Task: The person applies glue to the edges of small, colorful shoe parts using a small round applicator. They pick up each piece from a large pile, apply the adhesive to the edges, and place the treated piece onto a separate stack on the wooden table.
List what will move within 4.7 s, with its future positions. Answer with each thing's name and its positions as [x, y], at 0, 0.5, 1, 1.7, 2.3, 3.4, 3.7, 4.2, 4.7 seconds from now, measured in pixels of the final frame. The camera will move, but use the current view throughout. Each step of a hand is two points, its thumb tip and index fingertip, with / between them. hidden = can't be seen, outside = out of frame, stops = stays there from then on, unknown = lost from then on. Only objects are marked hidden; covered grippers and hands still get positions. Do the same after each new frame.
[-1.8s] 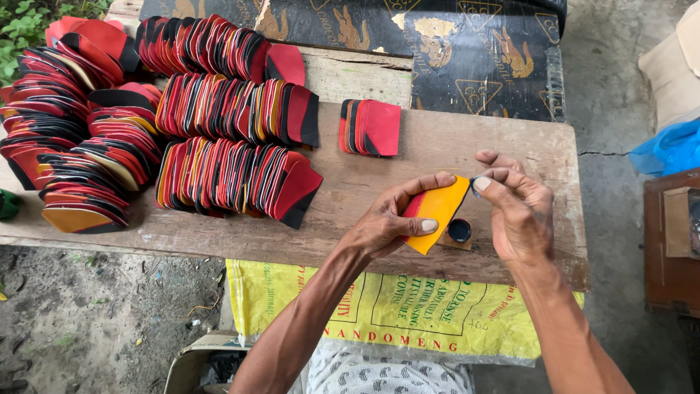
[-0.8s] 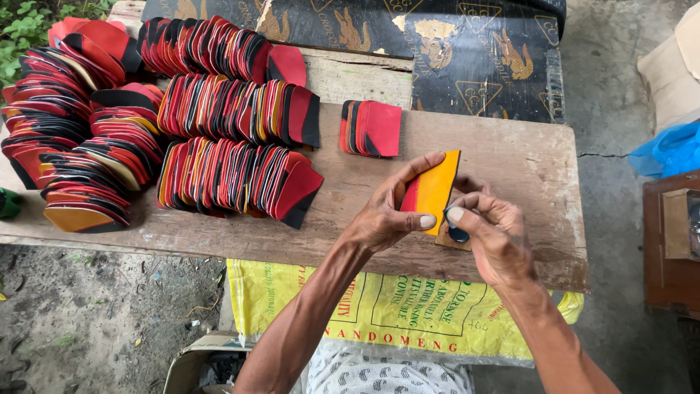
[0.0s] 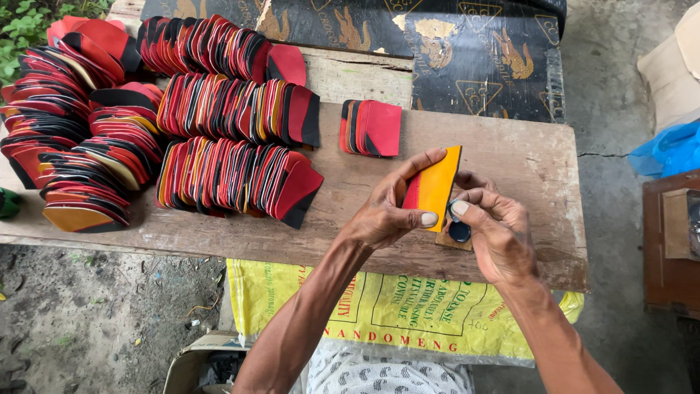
yellow and red shoe part: [434, 188] [431, 184] [427, 183] [428, 180] [432, 187] [434, 201] [436, 209] [388, 117] [398, 130]
small dark glue applicator: [452, 209] [444, 218] [447, 219] [442, 214] [452, 192] [469, 174] [480, 167] [490, 206] [474, 219]
left hand: [434, 221]/[443, 154] [430, 217]/[438, 152] [429, 213]/[435, 151] [427, 208]/[434, 151] [433, 221]/[440, 153] [433, 236]/[446, 165] [434, 245]/[452, 173] [380, 126]/[379, 94] [390, 138]/[387, 117]
right hand: [462, 209]/[458, 207] [451, 222]/[448, 220] [458, 222]/[453, 222] [450, 215]/[442, 216] [459, 196]/[455, 195] [478, 176]/[473, 174] [487, 167]/[485, 166] [496, 208]/[498, 205] [478, 221]/[480, 220]

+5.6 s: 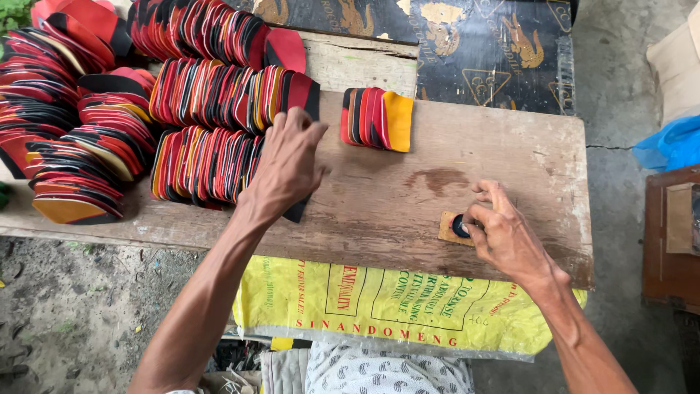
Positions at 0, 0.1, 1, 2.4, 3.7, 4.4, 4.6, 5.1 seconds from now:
red shoe part with curved black strip: [297, 208] [297, 208] [321, 187] [434, 204] [432, 204] [433, 204] [437, 205] [433, 192]
small dark glue applicator: [463, 225] [462, 226] [467, 229] [454, 191] [464, 179] [456, 191] [459, 188] [453, 197]
left hand: [325, 166]/[323, 127] [296, 182]/[309, 139] [326, 173]/[321, 145] [427, 220]/[435, 160] [428, 222]/[438, 160] [427, 220]/[438, 157] [428, 221]/[440, 159] [428, 218]/[435, 147]
right hand: [471, 229]/[471, 223] [470, 231]/[470, 224] [472, 234]/[472, 222] [461, 192]/[459, 188] [471, 184]/[471, 178] [462, 194]/[460, 190] [467, 191]/[464, 188] [464, 196]/[455, 190]

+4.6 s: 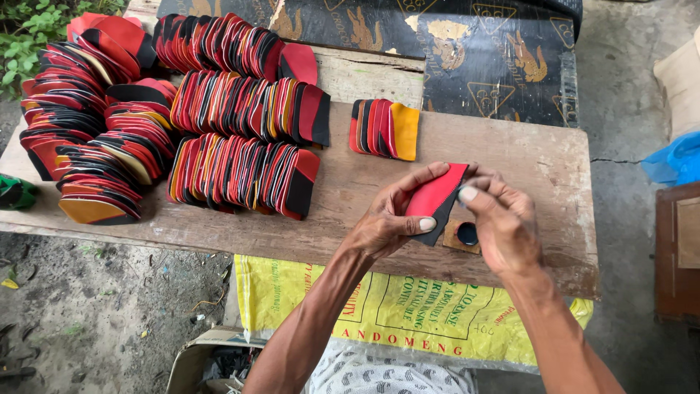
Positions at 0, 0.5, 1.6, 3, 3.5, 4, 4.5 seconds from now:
red shoe part with curved black strip: [435, 201] [432, 189] [426, 181] [415, 175] [415, 133] [416, 128] [411, 133]
small dark glue applicator: [462, 195] [455, 203] [445, 220] [495, 175] [502, 212] [474, 228] [468, 234]
left hand: [431, 226]/[443, 167] [431, 223]/[437, 155] [426, 211]/[428, 149] [409, 207]/[415, 148] [404, 135]/[408, 115] [405, 147]/[405, 121] [322, 185]/[328, 158]
right hand: [469, 198]/[466, 195] [466, 203]/[457, 196] [451, 223]/[449, 225] [503, 178]/[503, 169] [507, 215]/[508, 208] [479, 230]/[482, 223] [474, 237]/[473, 232]

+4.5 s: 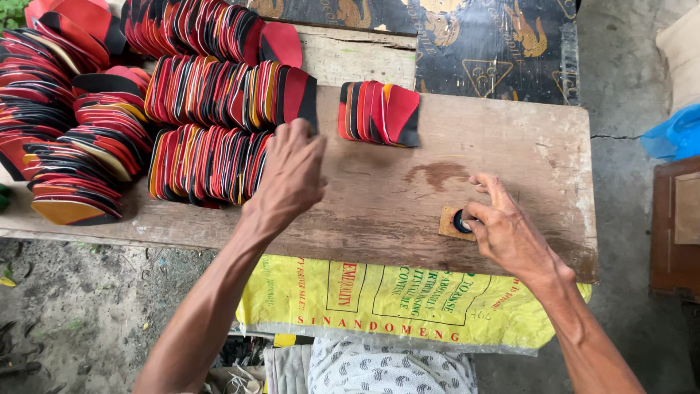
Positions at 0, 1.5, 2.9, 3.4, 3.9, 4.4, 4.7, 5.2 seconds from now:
half red, half black shoe part: hidden [330, 175] [438, 200] [437, 205] [435, 201] [438, 209] [433, 194] [433, 192]
small dark glue applicator: [464, 222] [473, 226] [467, 188] [477, 185] [460, 199] [482, 172] [463, 196] [460, 193]
left hand: [311, 175]/[317, 146] [331, 176]/[310, 138] [433, 213]/[449, 166] [431, 219]/[450, 172] [431, 213]/[447, 168] [430, 224]/[450, 178] [426, 217]/[441, 161] [429, 215]/[444, 158]
right hand: [470, 225]/[468, 220] [479, 230]/[482, 220] [476, 188]/[472, 185] [490, 184]/[486, 181] [465, 203]/[465, 200] [489, 175]/[492, 170] [473, 195]/[466, 195] [468, 191]/[464, 191]

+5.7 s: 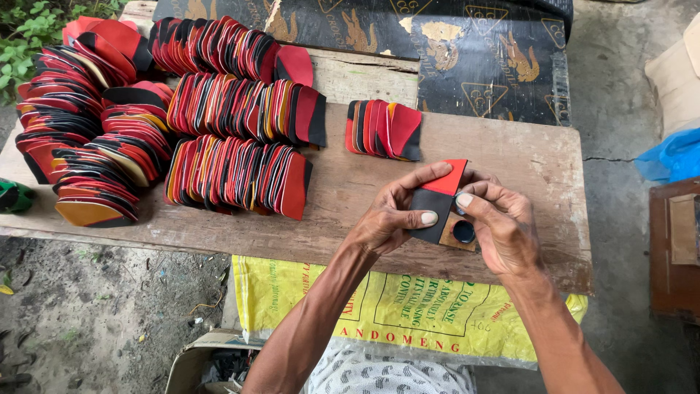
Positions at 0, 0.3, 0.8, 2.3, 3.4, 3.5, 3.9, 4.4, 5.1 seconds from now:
half red, half black shoe part: [436, 199] [431, 192] [435, 198] [431, 192] [418, 133] stops
small dark glue applicator: [458, 201] [442, 227] [459, 197] [449, 204] [484, 221] [482, 224] [469, 231] [467, 233] [465, 234]
left hand: [433, 221]/[445, 167] [430, 212]/[441, 161] [431, 218]/[444, 166] [429, 213]/[440, 162] [408, 132]/[411, 110] [408, 136]/[410, 117] [405, 146]/[413, 119] [316, 177]/[317, 157] [293, 178]/[304, 162]
right hand: [468, 202]/[464, 201] [449, 232]/[447, 233] [466, 200]/[464, 197] [457, 206]/[451, 203] [490, 224]/[492, 220] [487, 227]/[489, 222] [472, 234]/[473, 225] [473, 236]/[471, 231] [471, 238]/[471, 231]

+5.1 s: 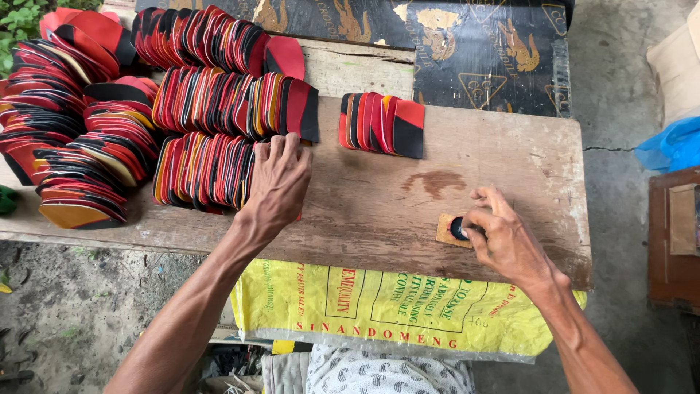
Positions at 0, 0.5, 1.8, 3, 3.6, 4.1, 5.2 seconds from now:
orange-red shoe part with black corner: [295, 210] [332, 192] [431, 203] [431, 203] [433, 214] [431, 219] [425, 195]
small dark glue applicator: [462, 230] [462, 229] [446, 221] [450, 218] [461, 198] [470, 183] [441, 222]
left hand: [286, 174]/[297, 157] [336, 184]/[328, 153] [428, 216]/[438, 164] [426, 212]/[436, 160] [429, 225]/[444, 169] [424, 230]/[442, 176] [423, 206]/[429, 154]
right hand: [469, 234]/[468, 226] [469, 235]/[469, 222] [455, 223]/[449, 223] [460, 223]/[454, 223] [468, 202]/[466, 200] [478, 186]/[478, 183] [449, 226]/[446, 226]

